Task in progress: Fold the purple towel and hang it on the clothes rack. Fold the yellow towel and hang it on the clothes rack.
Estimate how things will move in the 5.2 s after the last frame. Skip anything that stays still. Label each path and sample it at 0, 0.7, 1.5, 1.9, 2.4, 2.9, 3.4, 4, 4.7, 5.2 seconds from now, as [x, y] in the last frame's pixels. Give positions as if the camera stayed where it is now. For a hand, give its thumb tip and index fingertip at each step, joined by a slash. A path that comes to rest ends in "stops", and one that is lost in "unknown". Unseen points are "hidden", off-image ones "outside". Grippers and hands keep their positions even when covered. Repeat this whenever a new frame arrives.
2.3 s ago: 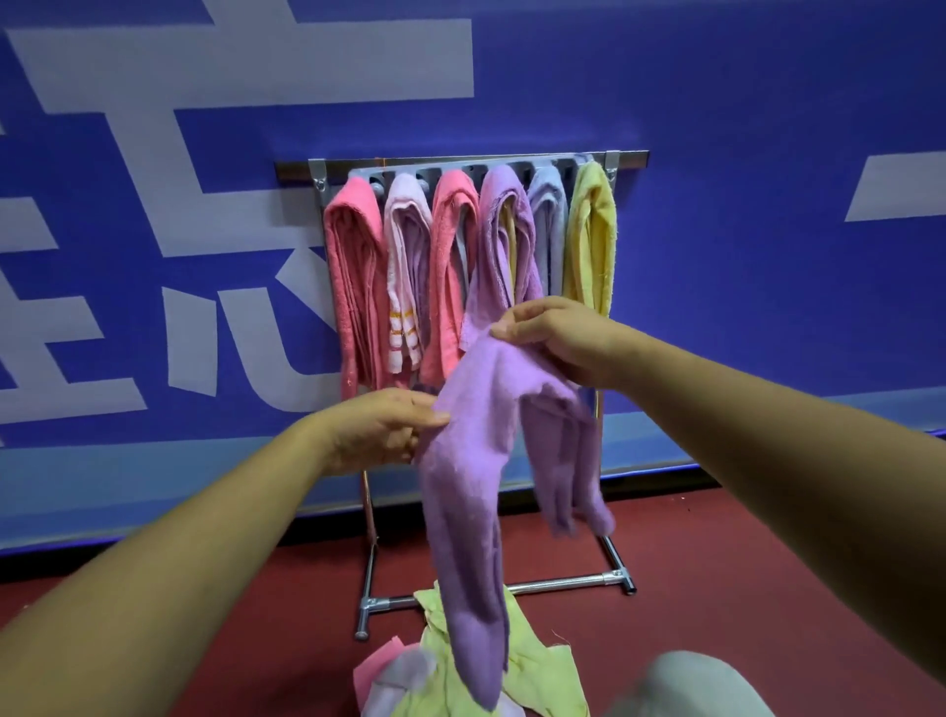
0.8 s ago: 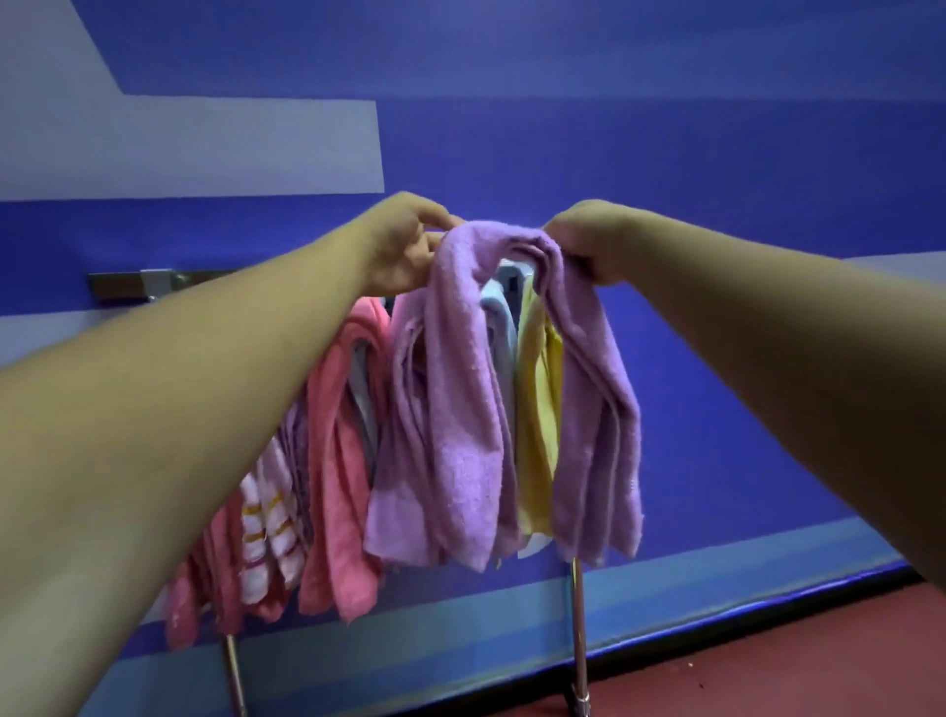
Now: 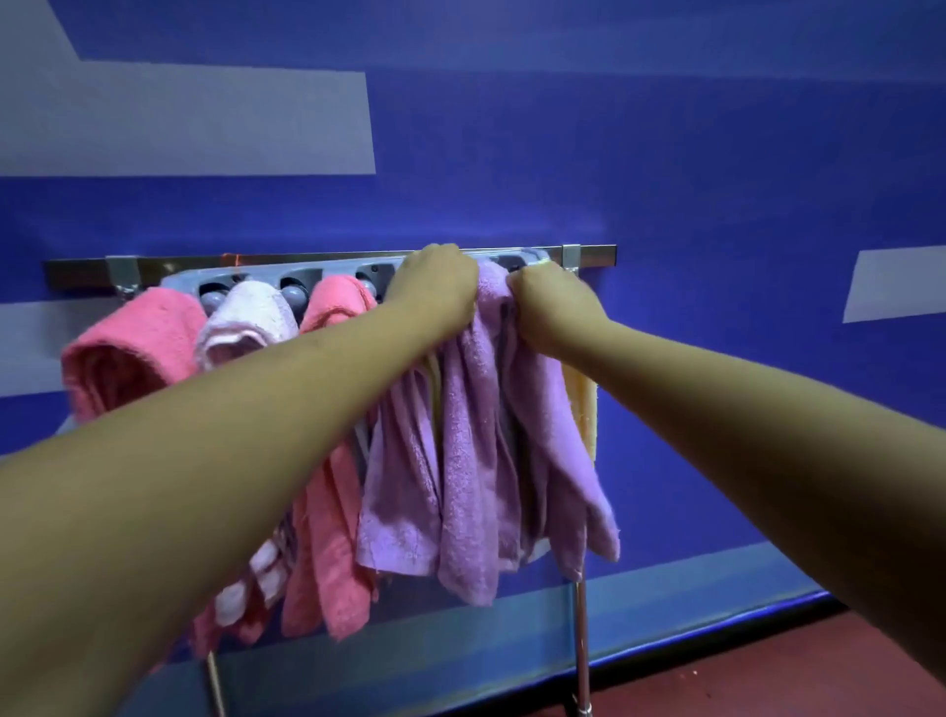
purple towel: [480, 392] [509, 411] outside stops
left hand: [456, 283]/[455, 275] [473, 348]/[471, 291] [470, 547]/[463, 495] outside outside outside outside outside outside outside
right hand: [525, 306]/[522, 313] [533, 341]/[528, 346] [514, 518]/[524, 499] outside outside outside outside outside outside outside

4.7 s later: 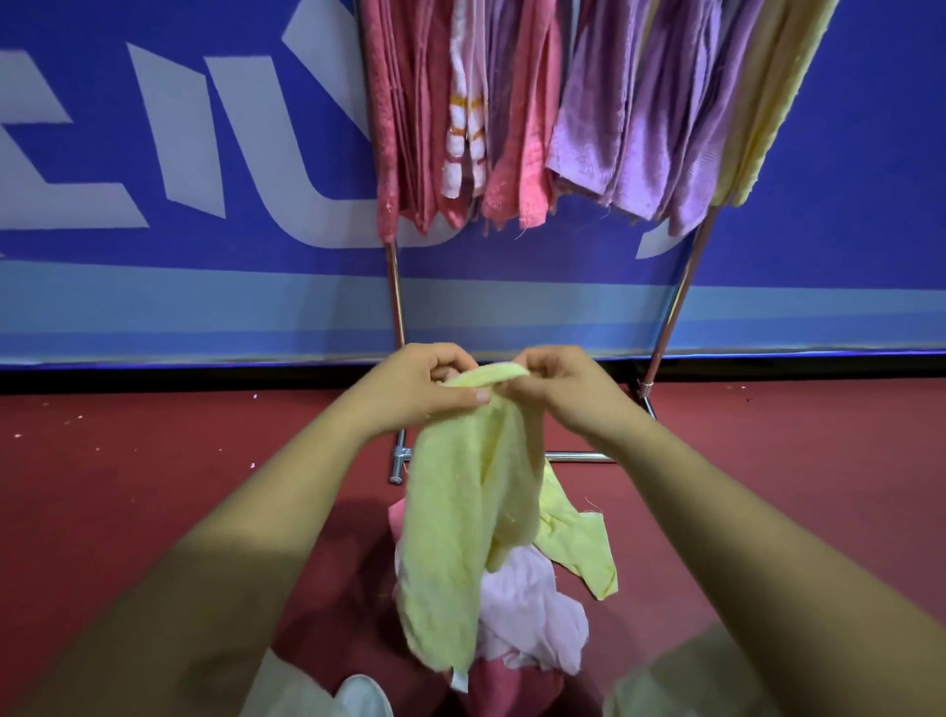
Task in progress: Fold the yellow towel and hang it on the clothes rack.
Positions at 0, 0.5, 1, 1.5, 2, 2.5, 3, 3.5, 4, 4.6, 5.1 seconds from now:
yellow towel: [466, 495] [517, 412] [492, 471] [484, 439] [494, 436] [499, 449] [500, 445] [478, 468] [507, 444] [645, 315] hidden
left hand: [489, 401]/[482, 389] [457, 344]/[453, 350] [460, 449]/[452, 442] [486, 384]/[491, 365] [485, 349]/[488, 351] [451, 431]/[442, 422] [449, 360]/[453, 345] [482, 384]/[480, 387] [451, 409]/[434, 417] outside outside
right hand: [502, 384]/[509, 393] [548, 386]/[555, 379] [541, 331]/[558, 344] [482, 387]/[483, 386] [507, 366]/[501, 384] [563, 316]/[555, 326] [596, 322]/[592, 331] [469, 402]/[479, 401] [534, 353]/[550, 362] outside outside

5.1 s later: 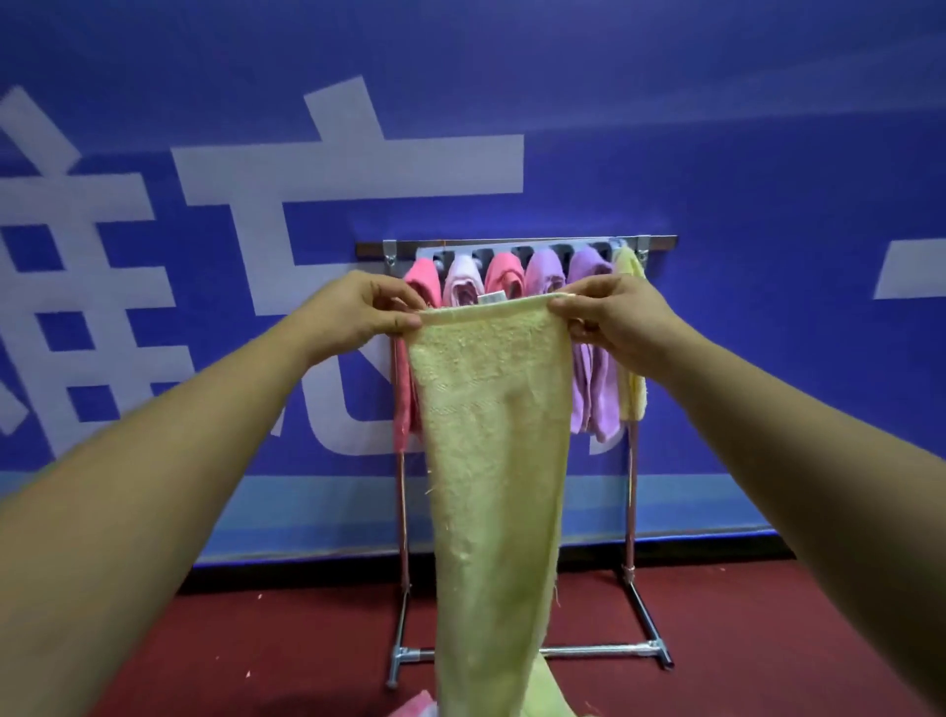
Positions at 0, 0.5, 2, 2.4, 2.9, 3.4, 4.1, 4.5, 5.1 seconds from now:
yellow towel: [495, 503] [499, 506] [491, 503] [499, 494] [501, 494] [505, 500] [503, 475] [483, 429] [522, 432]
left hand: [421, 321]/[427, 317] [430, 312]/[439, 296] [496, 318]/[486, 314] [497, 322]/[493, 328] [480, 333]/[473, 321] [494, 333]/[491, 326] [483, 489]/[488, 480] [498, 390]/[505, 395] [499, 423]/[493, 436]
right hand: [550, 306]/[550, 306] [560, 312]/[560, 301] [518, 319]/[508, 316] [503, 322]/[504, 328] [531, 316]/[536, 324] [504, 335]/[513, 346] [575, 307]/[597, 328] [556, 399]/[549, 395] [562, 371]/[566, 383]

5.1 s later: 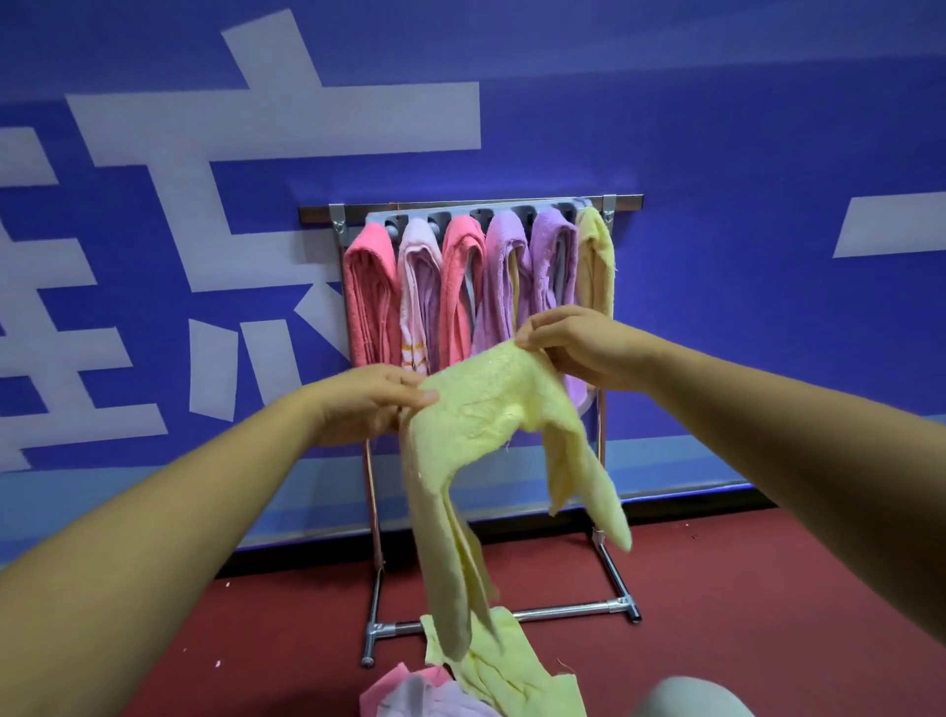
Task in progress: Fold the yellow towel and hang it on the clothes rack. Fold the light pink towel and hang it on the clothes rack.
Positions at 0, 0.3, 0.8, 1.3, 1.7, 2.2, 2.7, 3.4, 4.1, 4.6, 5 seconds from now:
yellow towel: [476, 411] [499, 382] [555, 323] [618, 253] [619, 228] [593, 265] [597, 269] [519, 369] stops
light pink towel: [429, 701] [429, 701] [429, 701] [429, 701] [429, 701] [429, 701] [429, 701] [429, 701] [429, 701] [429, 701] outside
left hand: [449, 404]/[448, 416] [487, 329]/[504, 341] [526, 309]/[530, 324] [603, 267]/[589, 278] [607, 205]/[607, 199] [578, 203]/[571, 200] [581, 228]/[573, 229] [508, 335]/[507, 336] [425, 565]/[421, 566] [407, 663]/[402, 662] [407, 706]/[404, 701]
right hand: [520, 342]/[524, 356] [515, 333]/[509, 350] [567, 316]/[568, 331] [631, 247]/[630, 260] [640, 188]/[636, 199] [605, 211]/[612, 213] [610, 235]/[596, 238] [579, 336]/[582, 330] [480, 561]/[491, 565] [450, 666]/[457, 660] [427, 704]/[427, 706]

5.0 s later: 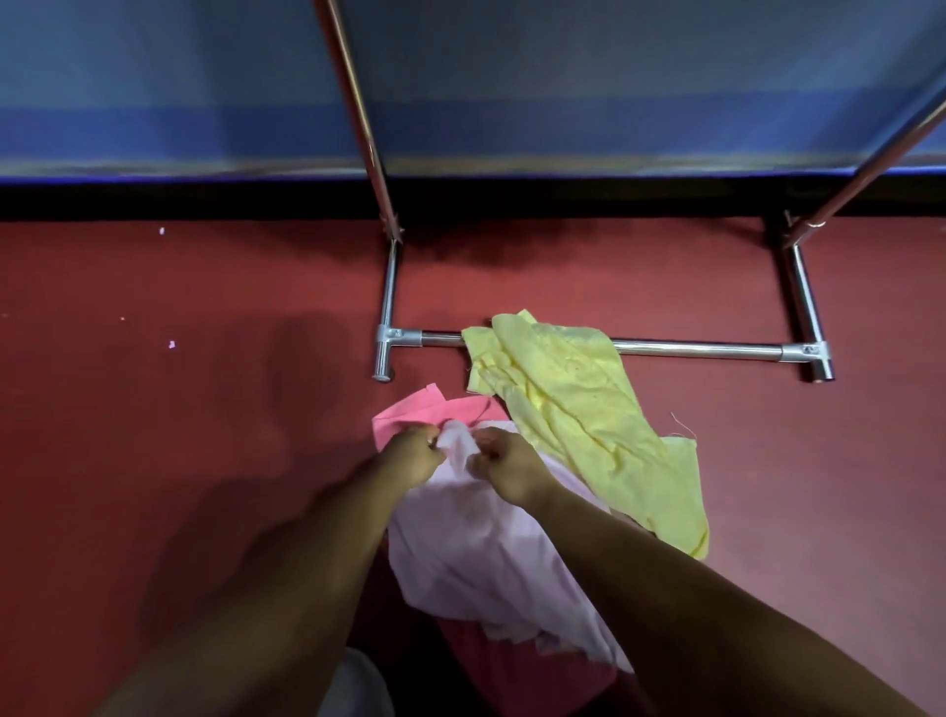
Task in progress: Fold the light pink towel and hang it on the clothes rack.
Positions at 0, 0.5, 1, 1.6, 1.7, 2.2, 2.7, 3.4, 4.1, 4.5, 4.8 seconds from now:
light pink towel: [480, 547] [529, 554] hidden hidden hidden hidden hidden hidden hidden hidden hidden
left hand: [440, 448]/[437, 433] [468, 362]/[454, 381] unknown
right hand: [471, 463]/[471, 462] [534, 365]/[531, 372] unknown

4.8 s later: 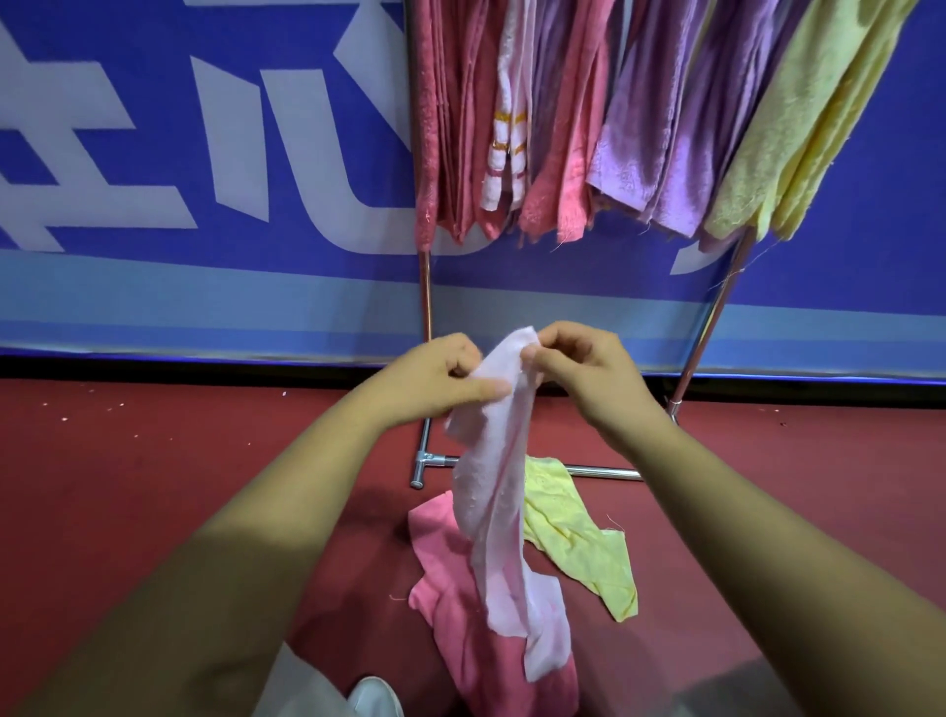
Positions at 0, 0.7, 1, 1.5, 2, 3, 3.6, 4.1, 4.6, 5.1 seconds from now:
light pink towel: [497, 480] [542, 361] [547, 145] [608, 244] [623, 269] [655, 275] [647, 284] [596, 267] [602, 262] [614, 306]
left hand: [506, 389]/[473, 399] [461, 107]/[414, 120] outside outside outside outside outside outside outside outside
right hand: [527, 352]/[531, 370] [646, 108]/[662, 106] outside outside outside outside outside outside outside outside

